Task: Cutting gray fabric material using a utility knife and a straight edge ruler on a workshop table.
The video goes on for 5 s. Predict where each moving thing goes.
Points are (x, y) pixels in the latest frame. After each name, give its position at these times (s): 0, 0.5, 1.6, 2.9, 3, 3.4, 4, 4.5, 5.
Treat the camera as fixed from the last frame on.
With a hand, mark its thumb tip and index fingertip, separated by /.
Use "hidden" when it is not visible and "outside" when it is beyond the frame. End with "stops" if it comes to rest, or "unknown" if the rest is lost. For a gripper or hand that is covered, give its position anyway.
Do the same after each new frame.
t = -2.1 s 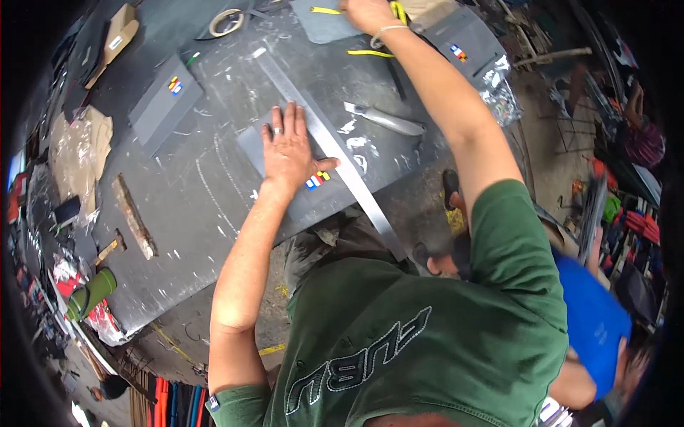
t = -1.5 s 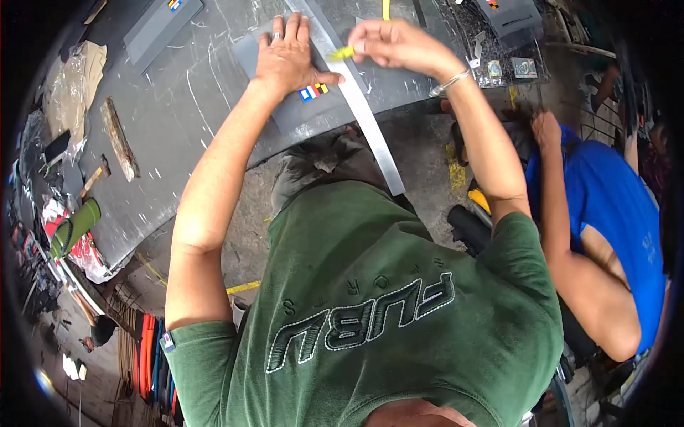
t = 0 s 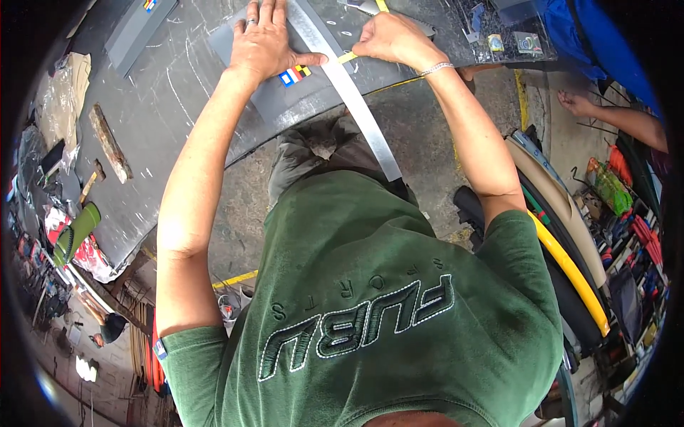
yellow measuring tape: (349, 57) (342, 57) outside stops
long metal ruler: hidden (330, 75) (323, 36) (334, 45) (322, 48) (322, 53) (323, 60) stops

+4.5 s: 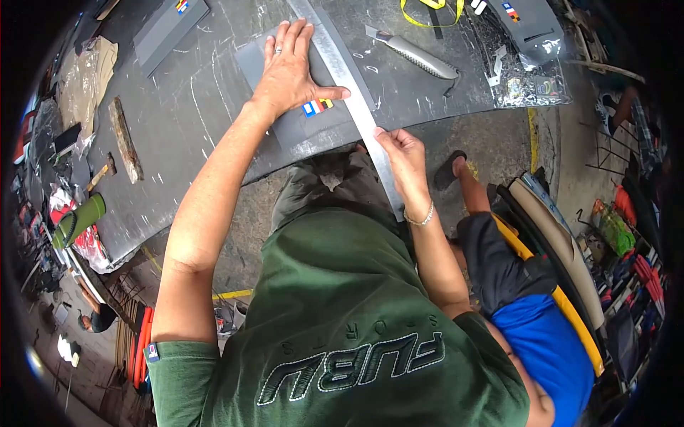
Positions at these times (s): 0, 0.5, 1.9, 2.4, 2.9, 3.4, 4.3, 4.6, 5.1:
silver utility knife: (416, 54) (416, 54) (416, 54) (416, 54) (416, 54) (409, 53) (388, 102) (348, 51) (341, 45)
right hand: (379, 132)/(379, 142) (379, 130)/(382, 142) (379, 131)/(381, 141) (377, 132)/(381, 143) (380, 132)/(382, 142) (421, 72)/(431, 46) (390, 113)/(400, 81) (361, 67)/(359, 38) (358, 59)/(351, 33)

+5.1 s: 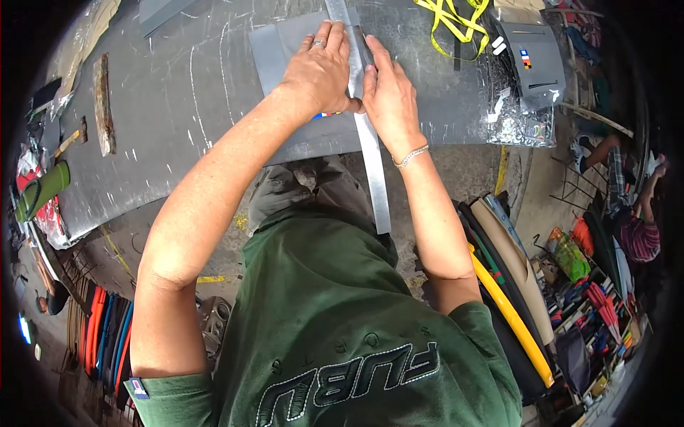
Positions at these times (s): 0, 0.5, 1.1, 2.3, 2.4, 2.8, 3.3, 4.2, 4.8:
silver utility knife: (366, 52) (365, 52) (365, 52) (369, 63) (368, 67) (377, 101) (383, 125) (435, 61) (372, 83)
right hand: (375, 69)/(376, 41) (374, 68)/(375, 40) (373, 69)/(374, 40) (378, 83)/(379, 51) (378, 89)/(379, 56) (388, 124)/(387, 91) (391, 146)/(393, 112) (481, 12)/(455, 6) (385, 9)/outside

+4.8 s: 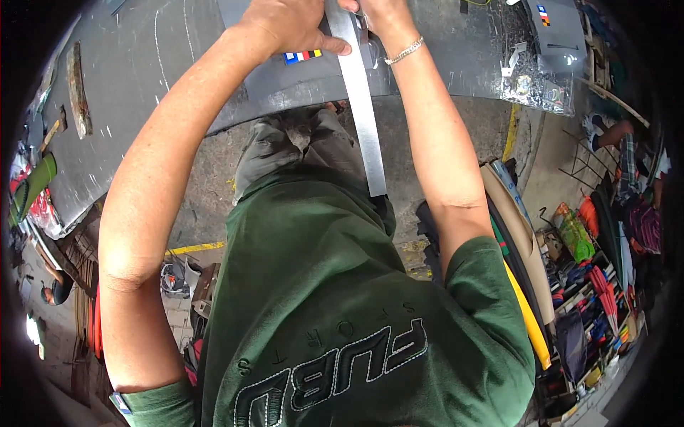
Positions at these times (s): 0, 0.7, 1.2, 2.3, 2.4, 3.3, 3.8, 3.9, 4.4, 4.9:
long metal ruler: hidden hidden hidden (356, 72) (359, 67) (347, 18) outside outside (339, 38) (335, 50)
silver utility knife: (362, 26) (363, 27) (363, 29) (359, 18) (378, 12) (394, 120) (444, 135) (436, 132) (379, 140) (370, 109)
gray fabric piece with flag patch: (295, 51) (295, 51) (295, 51) (295, 51) (295, 51) (284, 30) (349, 24) (388, 28) stops
right hand: outside outside outside outside outside (384, 111)/(397, 118) (437, 117)/(432, 133) (427, 115)/(424, 131) (370, 130)/(384, 145) (355, 104)/(357, 107)

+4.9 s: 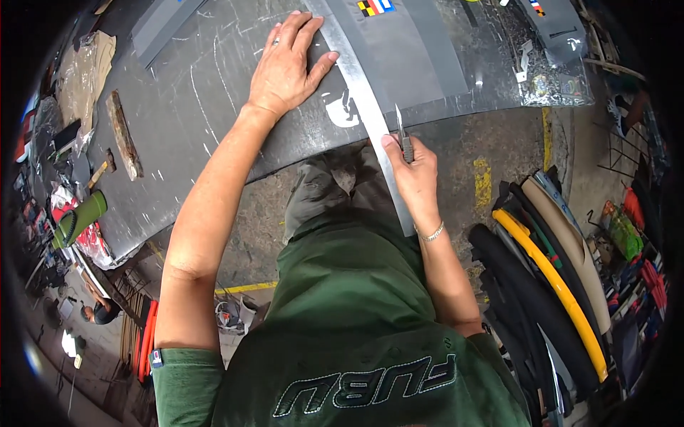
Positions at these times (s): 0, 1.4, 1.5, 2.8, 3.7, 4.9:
left hand: (339, 54)/(325, 18) (344, 76)/(319, 20) (344, 76)/(319, 20) unknown
right hand: (390, 138)/(393, 141) (385, 130)/(392, 147) (385, 130)/(392, 148) (385, 132)/(392, 148) (388, 134)/(398, 152) (389, 137)/(398, 154)

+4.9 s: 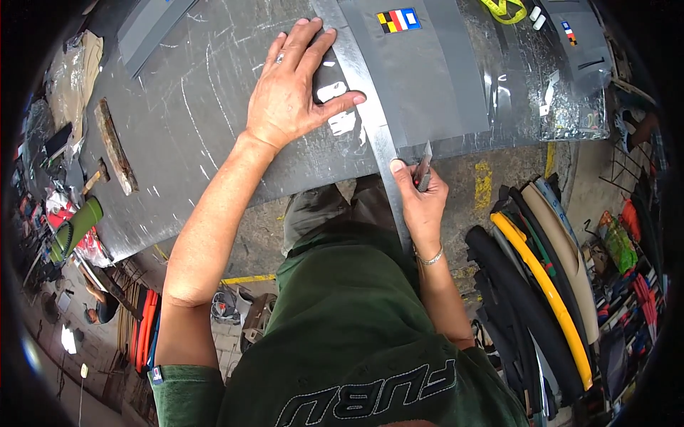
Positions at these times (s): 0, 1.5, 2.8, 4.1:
long metal ruler: (370, 109) (371, 112) (369, 107) (386, 132)
silver utility knife: (423, 171) (409, 131) (410, 130) (370, 51)
right hand: (399, 164)/(407, 181) (393, 134)/(394, 141) (392, 136)/(393, 143) (384, 71)/(381, 30)

